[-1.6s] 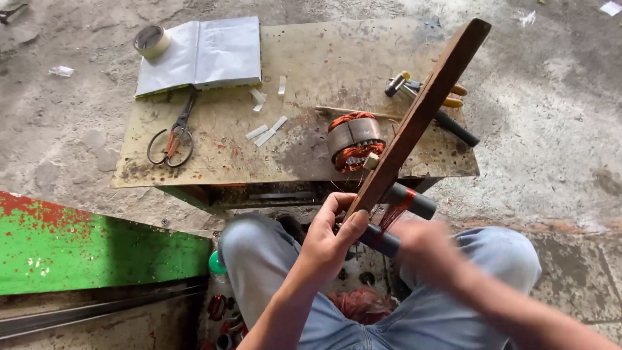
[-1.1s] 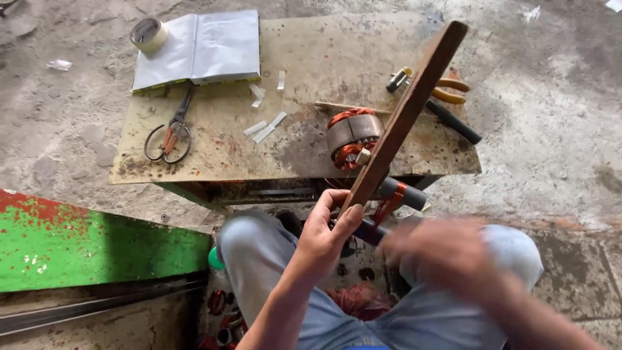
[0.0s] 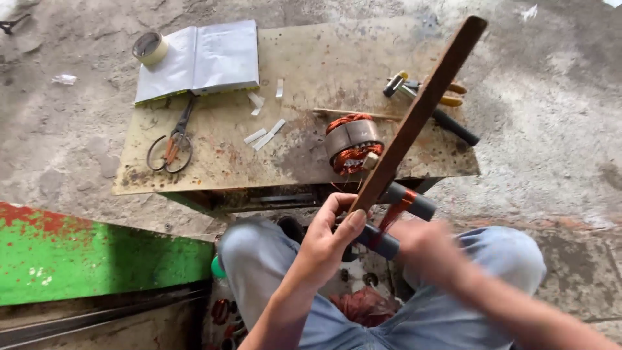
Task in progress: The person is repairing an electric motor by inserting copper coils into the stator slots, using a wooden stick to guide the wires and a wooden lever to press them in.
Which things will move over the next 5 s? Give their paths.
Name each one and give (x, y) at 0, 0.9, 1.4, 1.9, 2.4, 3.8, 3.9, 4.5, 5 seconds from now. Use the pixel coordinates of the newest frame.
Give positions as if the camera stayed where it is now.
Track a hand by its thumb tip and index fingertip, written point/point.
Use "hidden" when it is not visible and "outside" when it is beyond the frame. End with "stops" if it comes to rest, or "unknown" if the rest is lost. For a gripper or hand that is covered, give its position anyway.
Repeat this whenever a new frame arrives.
wooden coil-winding jig with two grey pegs: (413, 124) (410, 120) (414, 138) (414, 127) (414, 141) (412, 122) (409, 126) (413, 122) (411, 127)
right hand: (399, 232)/(398, 235) (401, 210)/(390, 211) (399, 244)/(390, 239) (392, 241)/(393, 245) (408, 218)/(402, 217) (387, 231)/(391, 221) (371, 270)/(373, 273) (388, 256)/(386, 262) (422, 191)/(413, 196)

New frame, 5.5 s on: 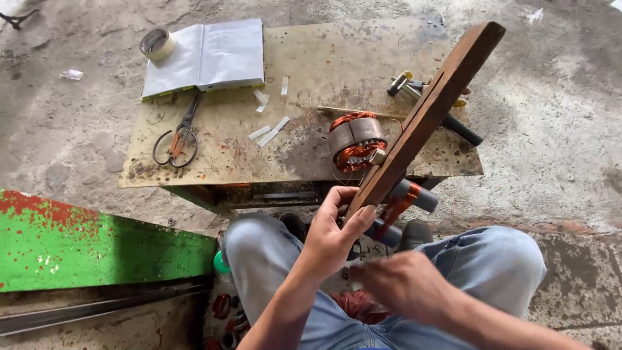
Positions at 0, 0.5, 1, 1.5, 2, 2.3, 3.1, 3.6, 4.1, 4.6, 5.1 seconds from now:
wooden coil-winding jig with two grey pegs: (421, 122) (421, 124) (414, 121) (419, 118) (401, 121) (406, 124) (404, 124) (407, 117) (409, 127) (413, 123) (409, 129)
copper wire coil: (398, 208) (399, 212) (397, 204) (398, 206) (386, 202) (390, 205) (391, 198) (390, 202) (383, 204) (391, 210) (385, 209)
left hand: (373, 212)/(366, 197) (367, 214)/(365, 200) (368, 210)/(362, 195) (364, 212)/(365, 198) (360, 207)/(356, 196) (363, 211)/(357, 196) (358, 209)/(356, 196) (360, 206)/(359, 192) (360, 211)/(356, 195) stops
right hand: (359, 280)/(353, 278) (413, 198)/(412, 197) (383, 259)/(377, 254) (411, 199)/(399, 194) (370, 270)/(362, 268) (377, 249)/(365, 251) (389, 225)/(381, 223) (392, 224)/(390, 227) (391, 225)/(387, 224) (387, 229)/(392, 227) (407, 216)/(396, 215)

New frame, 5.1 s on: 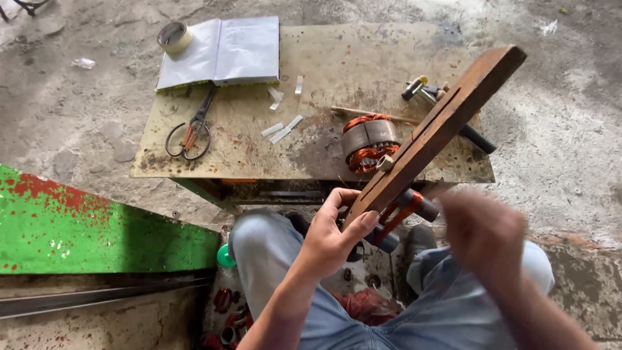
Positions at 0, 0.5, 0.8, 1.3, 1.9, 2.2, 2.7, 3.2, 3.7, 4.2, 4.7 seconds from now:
wooden coil-winding jig with two grey pegs: (429, 138) (424, 130) (422, 125) (422, 135) (419, 131) (427, 129) (432, 131) (427, 126) (422, 129) (430, 125) (426, 125)
right hand: (421, 224)/(410, 223) (374, 257)/(380, 262) (387, 244)/(382, 238) (410, 226)/(405, 221) (387, 265)/(375, 261) (377, 268)/(365, 265) (432, 204)/(425, 212) (383, 258)/(379, 258) (437, 217)/(423, 213) (377, 259)/(377, 258) (434, 214)/(420, 207)

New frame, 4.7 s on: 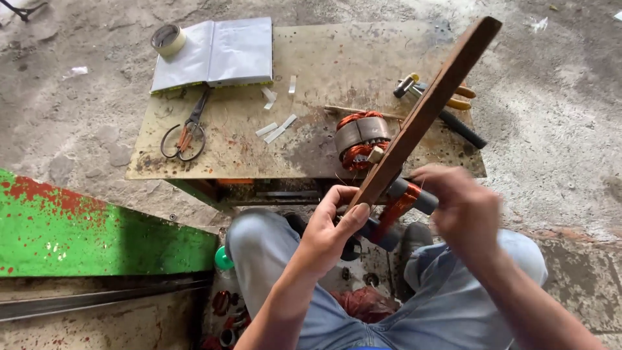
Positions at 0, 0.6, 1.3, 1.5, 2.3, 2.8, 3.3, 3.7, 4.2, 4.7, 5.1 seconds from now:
wooden coil-winding jig with two grey pegs: (419, 119) (412, 126) (412, 124) (410, 131) (422, 122) (414, 127) (420, 120) (415, 118) (420, 116) (418, 130) (421, 123)
right hand: (429, 207)/(415, 200) (409, 212)/(411, 211) (422, 199)/(415, 199) (418, 217)/(409, 220) (405, 226)/(397, 207) (396, 235)/(388, 239) (386, 240)/(380, 236) (378, 266)/(372, 263) (402, 211)/(394, 204) (399, 239)/(391, 242) (424, 221)/(404, 206)

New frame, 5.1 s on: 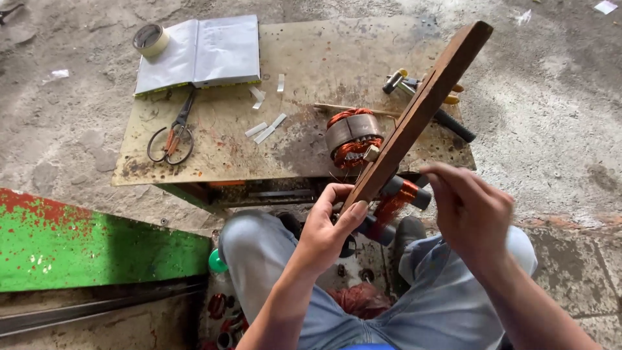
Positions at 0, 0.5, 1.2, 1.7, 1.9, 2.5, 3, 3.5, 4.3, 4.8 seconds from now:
wooden coil-winding jig with two grey pegs: (413, 122) (417, 118) (427, 138) (394, 123) (385, 121) (346, 113) (393, 119) (400, 120) (398, 132) (403, 120)
copper wire coil: (392, 206) (395, 205) (391, 216) (391, 204) (388, 199) (370, 174) (394, 200) (392, 200) (389, 205) (396, 203)
left hand: (365, 207)/(362, 197) (368, 205)/(363, 193) (370, 215)/(363, 197) (371, 227)/(362, 197) (376, 229)/(364, 201) (362, 199)/(358, 185) (376, 229)/(361, 198) (377, 227)/(358, 196) stops
right hand: (419, 220)/(399, 205) (388, 252)/(372, 254) (376, 242)/(376, 243) (396, 221)/(388, 219) (410, 209)/(400, 209) (378, 273)/(365, 265) (418, 180)/(409, 173) (378, 243)/(364, 250) (396, 236)/(383, 236) (403, 220)/(401, 229)

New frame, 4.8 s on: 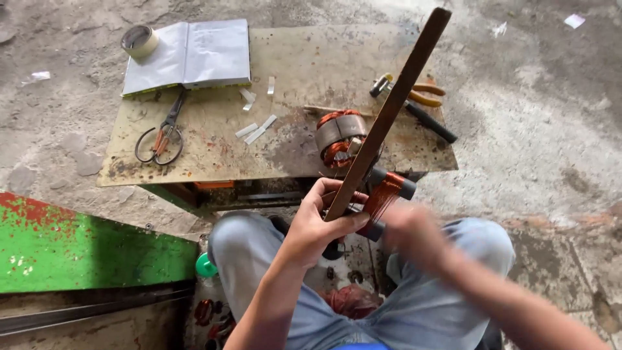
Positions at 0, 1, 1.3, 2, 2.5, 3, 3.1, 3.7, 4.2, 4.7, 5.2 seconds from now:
wooden coil-winding jig with two grey pegs: (387, 117) (387, 117) (390, 113) (383, 114) (380, 123) (385, 123) (380, 123) (384, 128) (382, 123) (371, 109) (362, 103)
copper wire coil: (382, 198) (381, 193) (383, 191) (378, 191) (375, 188) (379, 194) (374, 191) (376, 197) (372, 194) (371, 187) (379, 174)
left hand: (365, 216)/(350, 191) (367, 217)/(348, 186) (369, 213)/(349, 184) (367, 213)/(347, 186) (362, 213)/(342, 185) (369, 215)/(349, 186) (365, 212)/(345, 185) (366, 214)/(348, 190) (363, 215)/(344, 185) (363, 209)/(348, 180) (370, 197)/(354, 170)
right hand: (389, 214)/(387, 223) (380, 222)/(373, 219) (391, 203)/(374, 194) (364, 220)/(355, 218) (374, 222)/(369, 222) (380, 223)/(375, 217) (369, 257)/(366, 248) (362, 251)/(362, 253) (403, 188)/(393, 184) (377, 203)/(374, 205) (399, 190)/(387, 167)

